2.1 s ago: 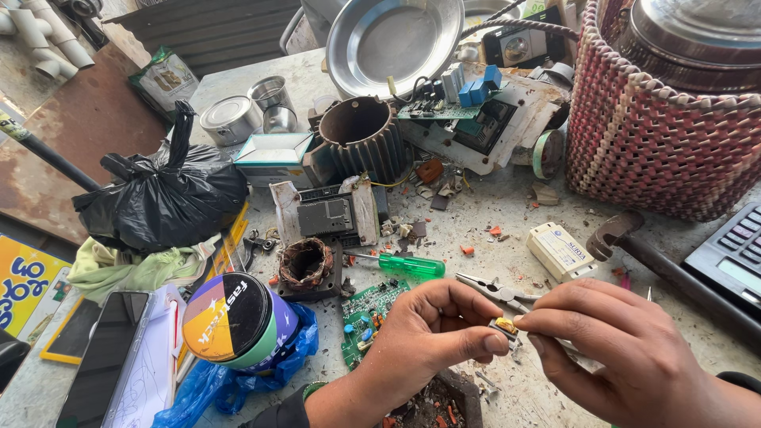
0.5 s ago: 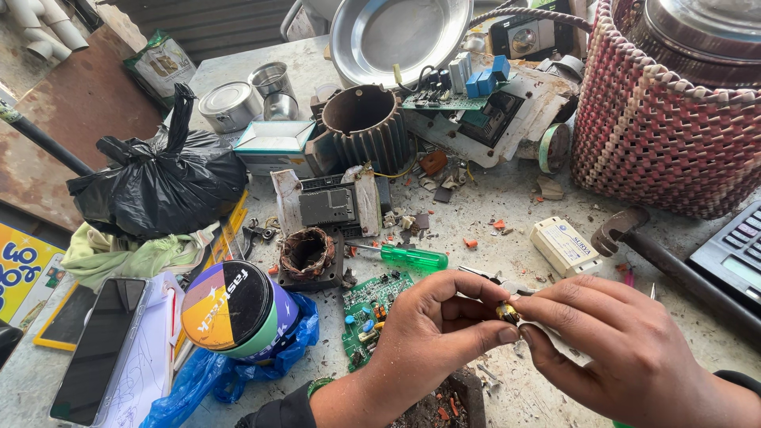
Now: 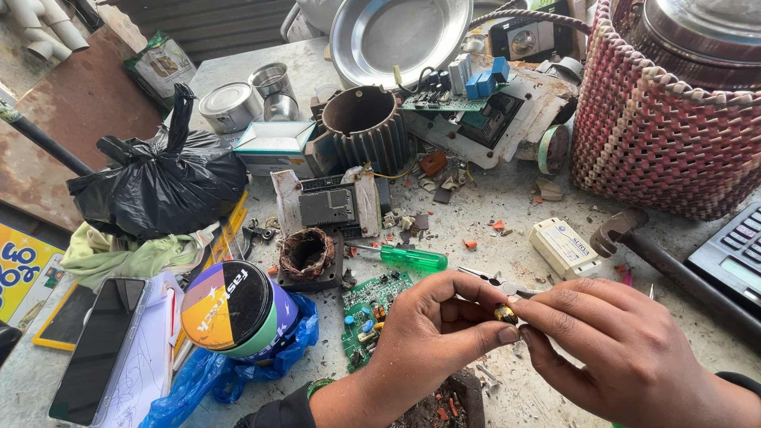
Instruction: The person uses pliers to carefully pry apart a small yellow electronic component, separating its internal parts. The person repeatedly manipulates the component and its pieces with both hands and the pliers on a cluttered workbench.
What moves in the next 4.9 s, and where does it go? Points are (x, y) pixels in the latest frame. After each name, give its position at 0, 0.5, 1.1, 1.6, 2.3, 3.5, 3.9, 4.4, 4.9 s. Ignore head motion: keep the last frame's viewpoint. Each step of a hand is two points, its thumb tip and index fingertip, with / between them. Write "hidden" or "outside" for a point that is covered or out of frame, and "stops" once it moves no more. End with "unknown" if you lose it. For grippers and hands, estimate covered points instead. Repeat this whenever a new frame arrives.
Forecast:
left hand: (506, 332)/(499, 302) (507, 333)/(501, 302) (496, 332)/(495, 291) (492, 321)/(497, 286) (496, 320)/(502, 287) (495, 317)/(510, 303) (504, 332)/(514, 307) (501, 334)/(510, 307) (495, 322)/(505, 284)
right hand: (535, 342)/(520, 302) (531, 337)/(519, 301) (526, 332)/(525, 292) (532, 333)/(530, 299) (542, 334)/(531, 298) (538, 339)/(521, 297) (531, 341)/(519, 302) (520, 345)/(511, 305) (549, 305)/(537, 270)

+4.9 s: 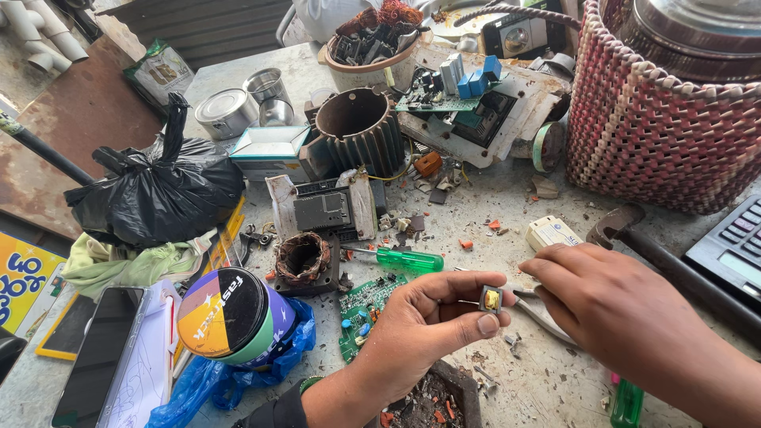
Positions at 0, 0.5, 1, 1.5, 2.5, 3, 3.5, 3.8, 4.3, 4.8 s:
small yellow electronic component: (491, 300) (487, 293) (500, 304) (498, 310) (497, 310) (500, 316) (491, 308) (494, 313) (496, 315) (503, 317)
left hand: (487, 321)/(498, 282) (476, 305)/(496, 271) (484, 312)/(499, 288) (477, 308)/(498, 297) (486, 326)/(487, 298) (493, 334)/(498, 294) (488, 322)/(492, 300) (493, 336)/(491, 304) (493, 333)/(496, 303) (498, 337)/(499, 308)
right hand: (544, 303)/(531, 268) (540, 312)/(522, 280) (527, 325)/(508, 293) (527, 331)/(510, 295) (523, 334)/(514, 301) (525, 336)/(516, 308) (529, 339)/(523, 312) (531, 340)/(514, 305) (528, 337)/(516, 302) (525, 341)/(524, 315)

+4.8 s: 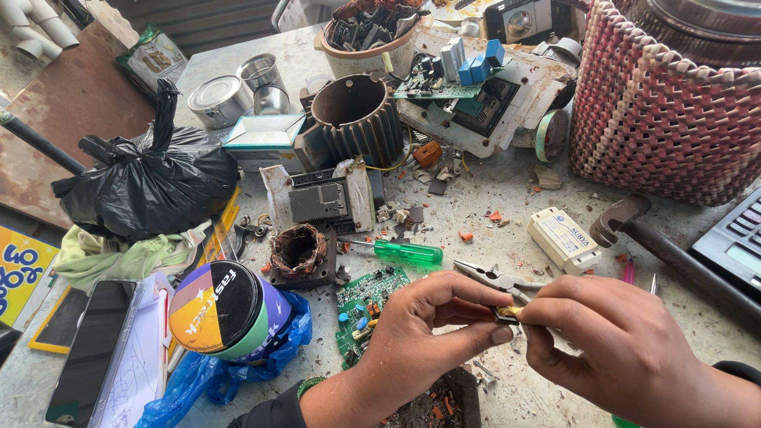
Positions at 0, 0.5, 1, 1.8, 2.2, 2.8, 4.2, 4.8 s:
left hand: (504, 337)/(505, 306) (504, 338)/(505, 297) (493, 326)/(498, 276) (497, 330)/(515, 310) (500, 331)/(513, 308) (504, 335)/(510, 302) (504, 342)/(517, 309) (495, 325)/(506, 309)
right hand: (531, 339)/(531, 313) (527, 344)/(534, 322) (531, 330)/(529, 296) (532, 328)/(523, 299) (527, 329)/(522, 301) (535, 322)/(525, 296) (537, 326)/(531, 309) (522, 348)/(520, 316)

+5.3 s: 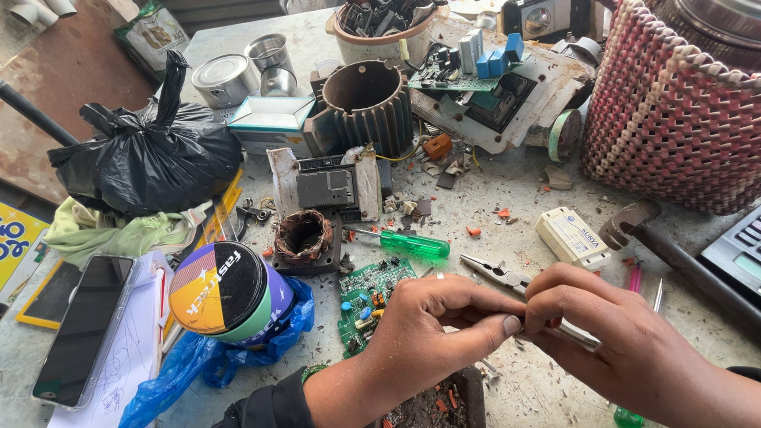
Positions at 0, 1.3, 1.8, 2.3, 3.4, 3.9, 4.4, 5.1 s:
small yellow electronic component: hidden hidden (523, 317) (511, 304) (523, 312) (526, 314) (516, 306) (513, 310)
left hand: (507, 325)/(520, 311) (511, 328)/(517, 314) (507, 318)/(516, 302) (494, 309)/(509, 273) (512, 329)/(525, 278) (514, 328)/(521, 280) (503, 326)/(515, 283) (508, 332)/(520, 284)
right hand: (535, 349)/(533, 325) (526, 341)/(538, 322) (529, 339)/(537, 323) (523, 339)/(526, 304) (525, 339)/(529, 302) (526, 336)/(531, 306) (534, 328)/(528, 289) (528, 334)/(529, 301)

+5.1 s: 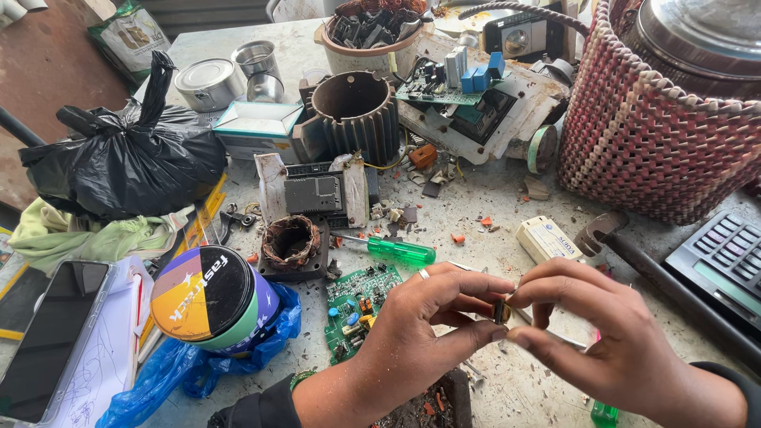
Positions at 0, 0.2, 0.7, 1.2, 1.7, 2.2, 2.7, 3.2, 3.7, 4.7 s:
small yellow electronic component: (502, 313) (505, 315) (486, 274) (480, 278) (467, 269) (437, 243) (456, 256) (446, 243) (489, 286) (508, 307)
metal long-nose pliers: (517, 311) (517, 311) (517, 311) (501, 295) (512, 268) (508, 303) (512, 308) (521, 298) stops
left hand: (498, 333)/(509, 287) (500, 338)/(514, 295) (473, 290)/(477, 261) (477, 301)/(480, 263) (473, 295)/(469, 255) (427, 255)/(436, 233) (440, 269)/(453, 237) (433, 252)/(442, 230) (476, 304)/(479, 271) (497, 328)/(490, 305)
right hand: (516, 335)/(517, 303) (525, 325)/(522, 305) (526, 304)/(524, 280) (545, 307)/(513, 276) (529, 292)/(522, 269) (511, 351)/(512, 304) (492, 346)/(511, 321) (525, 328)/(532, 298) (530, 321)/(520, 282) (528, 333)/(523, 300)

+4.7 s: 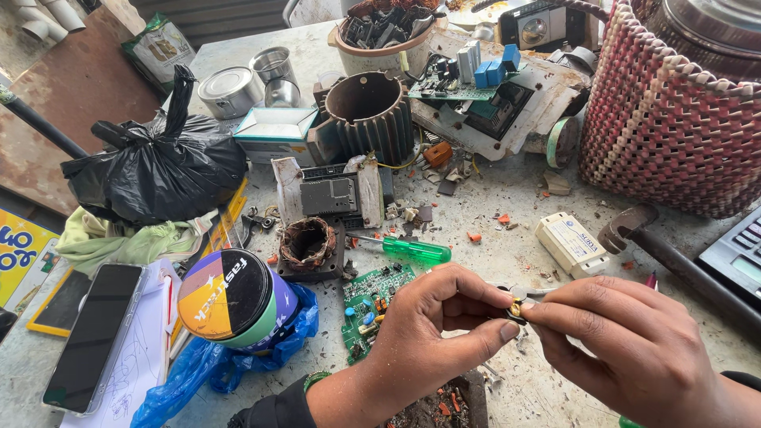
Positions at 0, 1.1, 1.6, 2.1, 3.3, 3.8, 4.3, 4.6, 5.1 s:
small yellow electronic component: (518, 309) (520, 321) (521, 327) (519, 321) (516, 316) (513, 314) (513, 323) (515, 328) (526, 318)
left hand: (506, 331)/(500, 307) (505, 337)/(504, 314) (508, 340)/(504, 320) (509, 339)/(503, 314) (501, 333)/(502, 295) (502, 334)/(502, 289) (502, 342)/(507, 308) (505, 345)/(506, 310) (506, 349)/(508, 300)
right hand: (541, 336)/(534, 302) (542, 345)/(542, 319) (540, 344)/(544, 323) (544, 340)/(541, 316) (535, 344)/(528, 301) (526, 350)/(522, 293) (539, 348)/(523, 309) (541, 352)/(521, 313) (554, 316)/(538, 299)

